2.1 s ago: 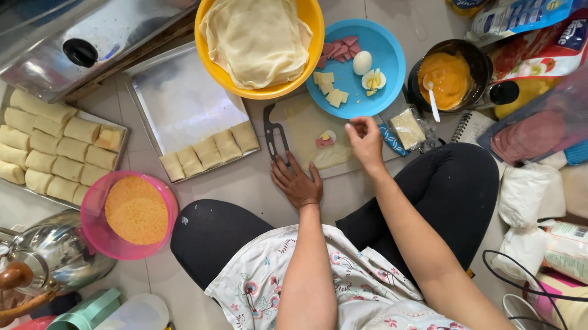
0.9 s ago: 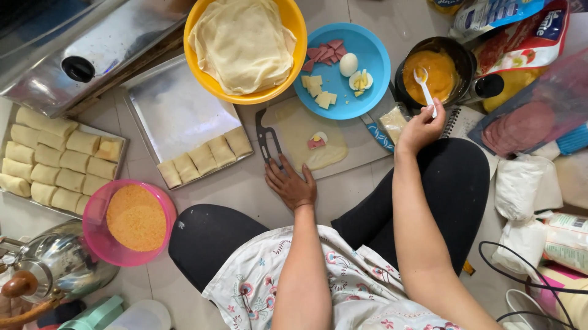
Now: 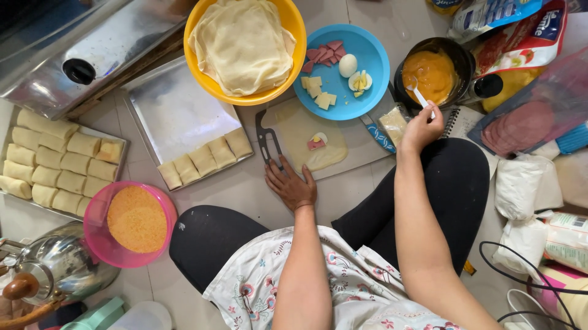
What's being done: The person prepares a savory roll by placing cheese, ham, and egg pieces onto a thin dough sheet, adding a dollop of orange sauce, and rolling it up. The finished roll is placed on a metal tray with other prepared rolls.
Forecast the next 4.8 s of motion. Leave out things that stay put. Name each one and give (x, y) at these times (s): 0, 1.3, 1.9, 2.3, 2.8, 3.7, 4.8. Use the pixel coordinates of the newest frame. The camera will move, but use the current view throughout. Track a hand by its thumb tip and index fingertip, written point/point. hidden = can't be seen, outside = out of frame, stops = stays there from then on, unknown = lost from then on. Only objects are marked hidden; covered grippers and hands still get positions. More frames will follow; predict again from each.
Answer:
white plastic spoon: (421, 98) (335, 147) (339, 144) (340, 144) (341, 143) (341, 145) (346, 140)
right hand: (431, 106)/(430, 101) (355, 145)/(350, 142) (357, 144)/(353, 141) (358, 144)/(353, 141) (358, 144)/(354, 141) (356, 146)/(352, 143) (363, 142)/(359, 140)

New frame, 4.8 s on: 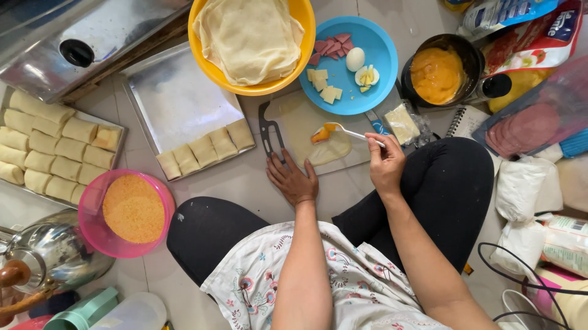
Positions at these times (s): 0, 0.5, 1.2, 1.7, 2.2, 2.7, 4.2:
white plastic spoon: (354, 134) (398, 107) (426, 91) (436, 85) (425, 91) (388, 99) (347, 137)
right hand: (370, 137)/(366, 135) (425, 124)/(420, 116) (432, 96)/(434, 90) (454, 107)/(451, 100) (435, 100)/(434, 94) (420, 109)/(412, 107) (364, 133)/(359, 133)

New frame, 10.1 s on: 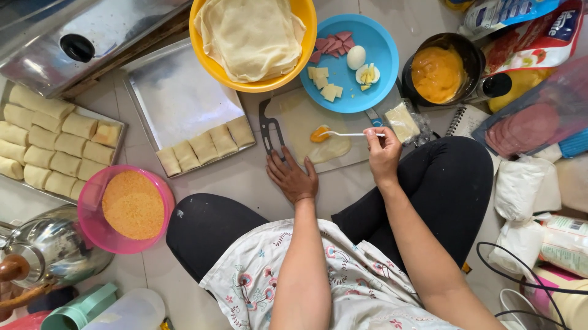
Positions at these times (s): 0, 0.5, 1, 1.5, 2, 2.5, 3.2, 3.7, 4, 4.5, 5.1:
white plastic spoon: (352, 135) (348, 132) (339, 136) (346, 135) (355, 135) (356, 132) (351, 131) (352, 130) (352, 131) (355, 130) (351, 133)
left hand: (307, 158)/(284, 148) (307, 157)/(284, 148) (306, 158)/(284, 148) (307, 158)/(283, 149) (307, 158)/(284, 149) (306, 157)/(284, 148) (306, 158)/(284, 148) (316, 161)/(293, 147) (321, 163)/(311, 148) (320, 161)/(311, 148) (316, 160)/(308, 147)
right hand: (369, 129)/(366, 132) (363, 128)/(361, 130) (355, 132)/(352, 132) (363, 132)/(359, 133) (372, 130)/(369, 133) (375, 129)/(372, 132) (365, 129)/(363, 132) stops

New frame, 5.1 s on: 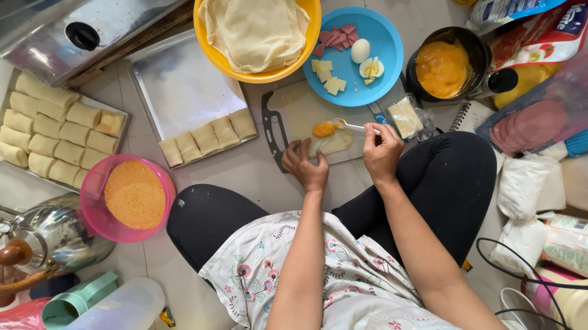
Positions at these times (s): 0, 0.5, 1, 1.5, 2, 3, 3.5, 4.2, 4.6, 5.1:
white plastic spoon: (354, 126) (354, 126) (345, 132) (392, 100) (435, 86) (440, 84) (436, 87) (434, 94) stops
right hand: (368, 123)/(367, 127) (369, 123)/(368, 126) (358, 126)/(357, 131) (419, 114)/(411, 106) (454, 96)/(453, 90) (458, 102)/(456, 95) (450, 101)/(450, 93) (417, 104)/(466, 92) (410, 105)/(428, 101) (374, 115)/(384, 111)

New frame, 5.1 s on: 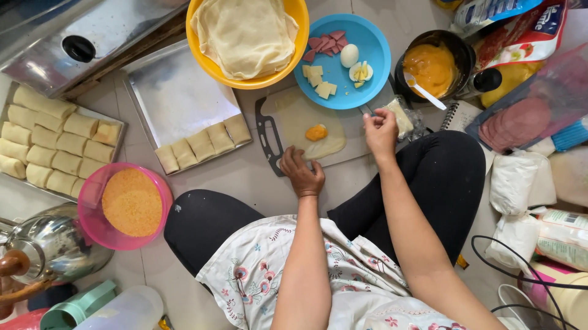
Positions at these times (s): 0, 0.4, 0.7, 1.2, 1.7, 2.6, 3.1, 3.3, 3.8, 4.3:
white plastic spoon: (426, 94) (426, 94) (422, 95) (426, 89) (348, 128) stops
right hand: (367, 116)/(376, 112) (425, 98)/(443, 108) (432, 104)/(434, 98) (442, 110)/(442, 104) (368, 119)/(364, 124) stops

